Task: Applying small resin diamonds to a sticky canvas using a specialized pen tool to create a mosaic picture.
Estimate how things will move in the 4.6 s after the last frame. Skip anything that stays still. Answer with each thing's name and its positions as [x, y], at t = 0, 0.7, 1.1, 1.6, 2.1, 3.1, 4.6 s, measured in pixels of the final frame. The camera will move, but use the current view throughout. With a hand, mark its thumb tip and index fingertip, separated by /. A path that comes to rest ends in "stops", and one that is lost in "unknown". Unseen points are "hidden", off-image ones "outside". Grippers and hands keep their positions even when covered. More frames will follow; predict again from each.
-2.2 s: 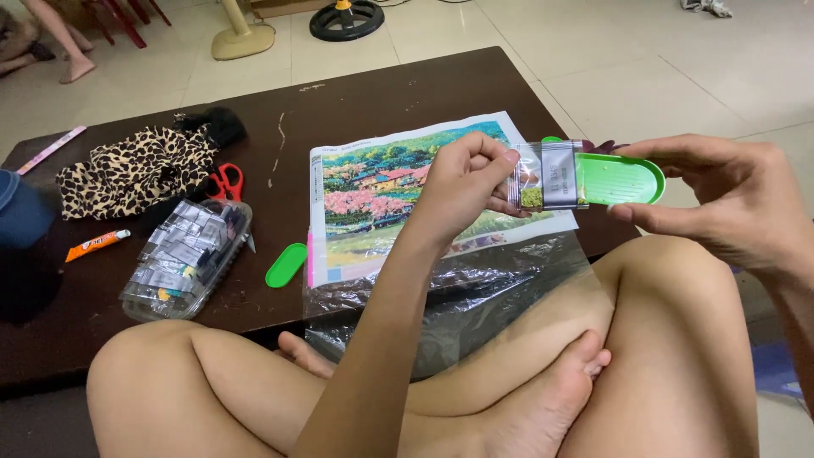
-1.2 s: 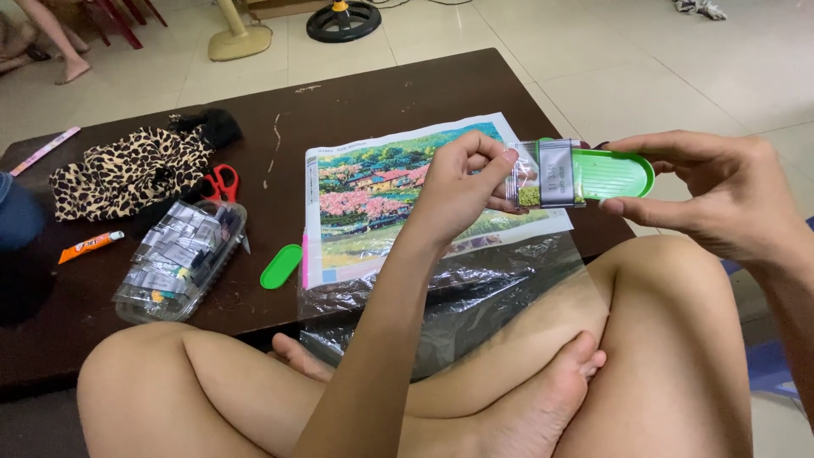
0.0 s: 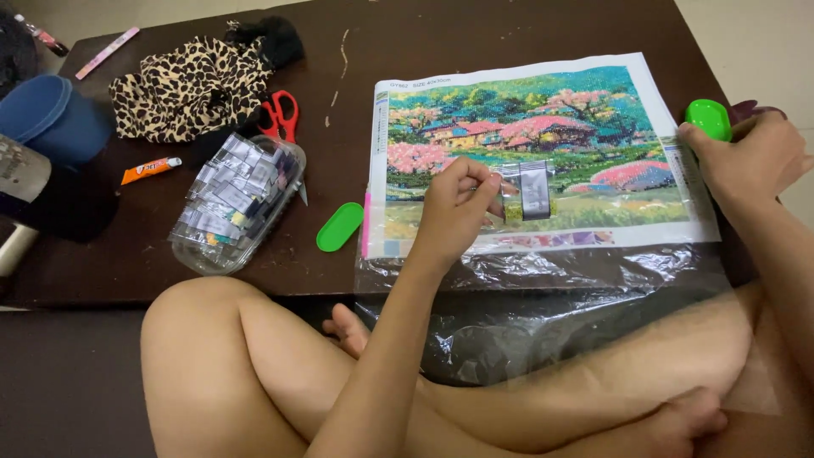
small clear bag of yellow-green diamonds: [527, 191] [502, 204] [513, 261] [562, 233] [561, 237] [537, 250] [631, 205]
green oval plastic tray: [707, 121] [724, 151] stops
green oval plastic tray: [340, 226] [340, 226] [340, 226] [352, 223] [359, 219] [363, 226] [494, 228]
left hand: [495, 184]/[492, 187] [472, 186]/[470, 181] [487, 237]/[491, 232] [358, 235]/[346, 201] [380, 225]/[347, 205] [381, 243]/[341, 225] [470, 199]/[441, 157]
right hand: [691, 128]/[740, 128] [715, 106]/[725, 117] [525, 266]/[490, 250] [570, 233]/[550, 216] [572, 236]/[555, 226] [545, 247]/[539, 228] [656, 206]/[646, 193]

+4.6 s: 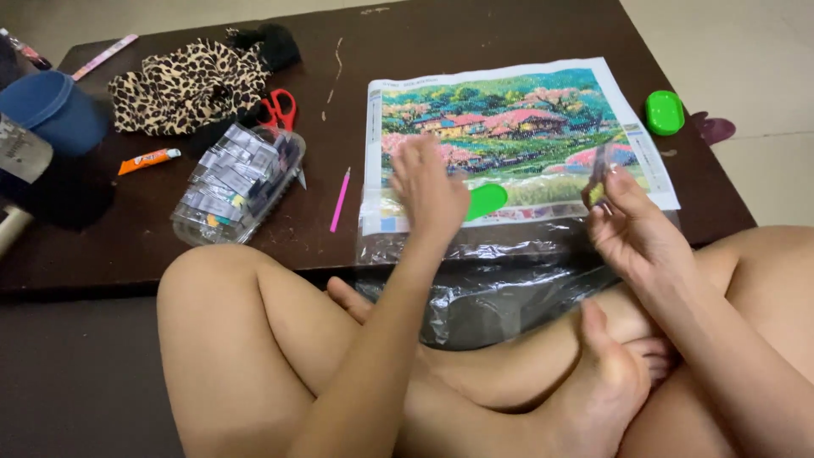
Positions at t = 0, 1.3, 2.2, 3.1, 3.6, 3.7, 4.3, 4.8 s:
small clear bag of yellow-green diamonds: [598, 178] [522, 174] [512, 188] [512, 188] [526, 172] [542, 157] [616, 155] [551, 197]
left hand: [460, 177]/[434, 139] [494, 226]/[477, 196] [495, 226]/[476, 195] [493, 226]/[476, 196] [493, 225]/[476, 195] [495, 224]/[476, 193] [490, 204]/[468, 180] [558, 209]/[565, 168]
right hand: [618, 176]/[611, 168] [515, 184]/[533, 162] [510, 196]/[521, 173] [512, 195]/[523, 175] [521, 182]/[534, 168] [533, 165]/[542, 158] [627, 156]/[610, 149] [566, 194]/[560, 205]

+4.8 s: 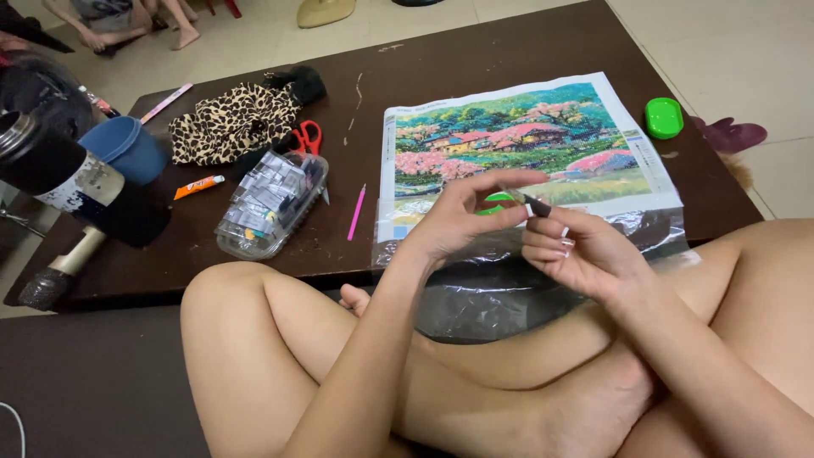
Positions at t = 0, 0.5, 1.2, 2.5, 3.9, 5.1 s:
small clear bag of yellow-green diamonds: [530, 204] [255, 160] [245, 207] hidden hidden hidden
pink applicator pen: [356, 212] [356, 212] [356, 212] [355, 233] [389, 215] [542, 241]
left hand: [534, 214]/[539, 176] [248, 162]/[235, 162] [256, 224]/[262, 213] [244, 203]/[233, 180] [286, 210]/[263, 185] [519, 245]/[522, 240]
right hand: [547, 201]/[542, 211] [531, 204]/[505, 214] [531, 212]/[505, 218] [344, 215]/[362, 225] [380, 191]/[402, 213] [538, 237]/[539, 271]

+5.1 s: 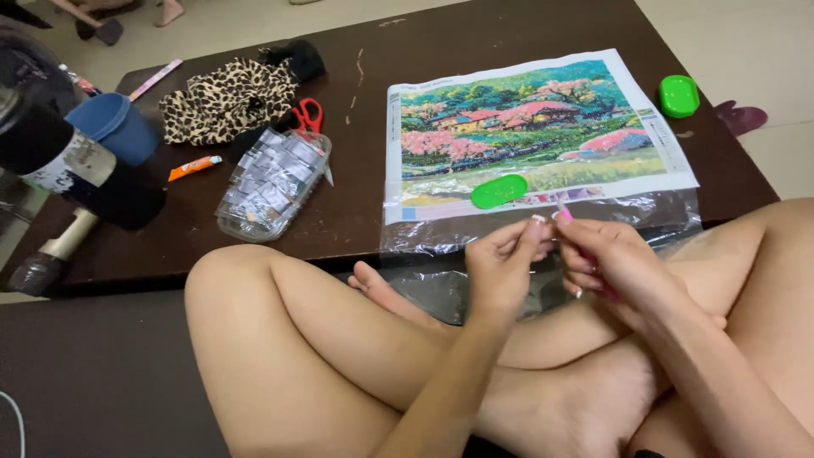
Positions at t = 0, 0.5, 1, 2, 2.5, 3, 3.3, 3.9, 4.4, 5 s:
green oval plastic tray: [499, 191] [499, 191] [499, 191] [496, 197] [498, 199] [515, 181] [542, 173] [538, 175] [543, 163] [547, 144]
pink applicator pen: [565, 219] [558, 232] [574, 163] [526, 202] [525, 204] [545, 189] [573, 182] [566, 183] [567, 171] [578, 149]
clear plastic cover film: [541, 242] [541, 242] [541, 242] [539, 246] [538, 247] [544, 248] [537, 248] [526, 230] [531, 227] [521, 209]
left hand: [539, 224]/[541, 220] [436, 193]/[425, 184] [385, 193]/[376, 178] [403, 188]/[370, 197] [408, 190]/[359, 196] [405, 200]/[378, 167] [510, 203]/[501, 174] [498, 174]/[486, 153] [506, 208]/[494, 181] [470, 187]/[450, 168]
right hand: [560, 215]/[562, 249] [561, 222]/[539, 203] [542, 155]/[555, 152] [508, 209]/[514, 180] [510, 212]/[514, 184] [528, 195]/[537, 168] [554, 192]/[566, 164] [550, 194]/[564, 169] [555, 176]/[569, 156] [557, 161]/[571, 135]

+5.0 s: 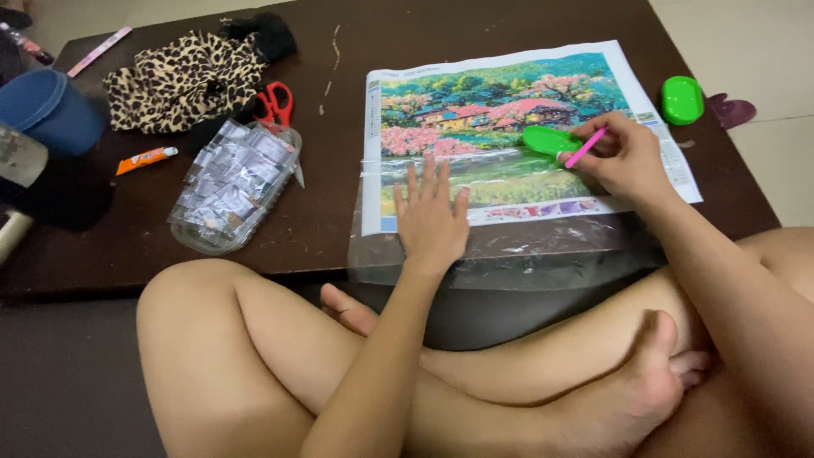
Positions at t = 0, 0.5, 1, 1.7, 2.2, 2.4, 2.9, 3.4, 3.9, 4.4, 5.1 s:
green oval plastic tray: [552, 141] [546, 144] [551, 142] [532, 162] stops
pink applicator pen: [585, 148] [576, 151] [581, 152] [557, 174] [606, 163] [611, 152] [681, 142] [681, 149] [682, 148] [674, 151] [668, 146]
clear plastic cover film: [521, 214] [524, 215] [529, 216] [535, 205] [533, 203] [534, 202] [531, 204] [529, 205] [529, 205] [528, 204] [529, 211]
left hand: [466, 190]/[443, 166] [367, 192]/[346, 189] [426, 198]/[362, 159] [458, 186]/[437, 158] [453, 190]/[433, 156] [454, 190]/[434, 158] [452, 192]/[431, 159] [450, 192]/[429, 159] [450, 192]/[429, 160] [449, 192]/[429, 159] [392, 172]/[345, 168]
right hand: [562, 162]/[579, 132] [551, 159]/[567, 138] [560, 160]/[578, 138] [543, 177]/[557, 156] [612, 169]/[624, 152] [609, 151]/[622, 146] [655, 132]/[712, 138] [641, 152]/[684, 171] [648, 157]/[688, 165] [645, 164]/[687, 160] [655, 154]/[681, 164]

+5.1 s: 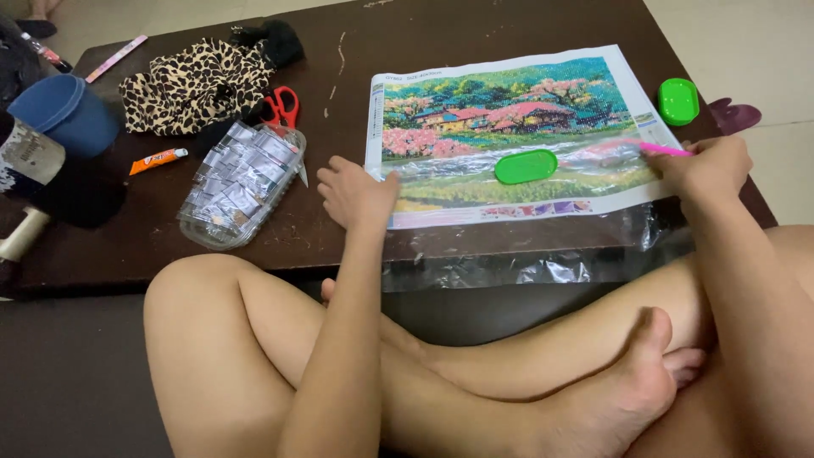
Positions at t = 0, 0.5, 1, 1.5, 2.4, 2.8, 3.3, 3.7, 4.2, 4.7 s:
green oval plastic tray: [525, 167] [527, 166] [528, 172] [529, 170] [531, 186] [526, 216] [524, 220] [537, 222] [525, 208] [525, 173]
pink applicator pen: [666, 150] [671, 151] [672, 155] [684, 146] [698, 160] [682, 168] [703, 161] [580, 227] [560, 217] [557, 182]
landscape diamond painting canvas: [514, 136] [515, 137] [514, 138] [511, 141] [507, 158] [502, 172] [509, 175] stops
clear plastic cover film: [524, 214] [524, 214] [524, 219] [521, 223] [522, 243] [522, 261] [531, 262] [536, 269] [522, 255] [527, 229]
left hand: [391, 175]/[345, 170] [399, 174]/[362, 187] [385, 184]/[362, 197] [367, 181]/[344, 208] [363, 193]/[350, 224] [359, 218]/[331, 234] [371, 201]/[351, 188] [520, 264]/[506, 208] [507, 237]/[482, 186] [499, 197]/[484, 157]
right hand: [653, 158]/[680, 168] [655, 160]/[676, 171] [654, 160]/[674, 166] [664, 155]/[680, 161] [670, 165]/[679, 179] [662, 177]/[675, 191] [691, 162]/[721, 169] [565, 248]/[563, 207] [549, 226]/[551, 202] [544, 190]/[548, 169]

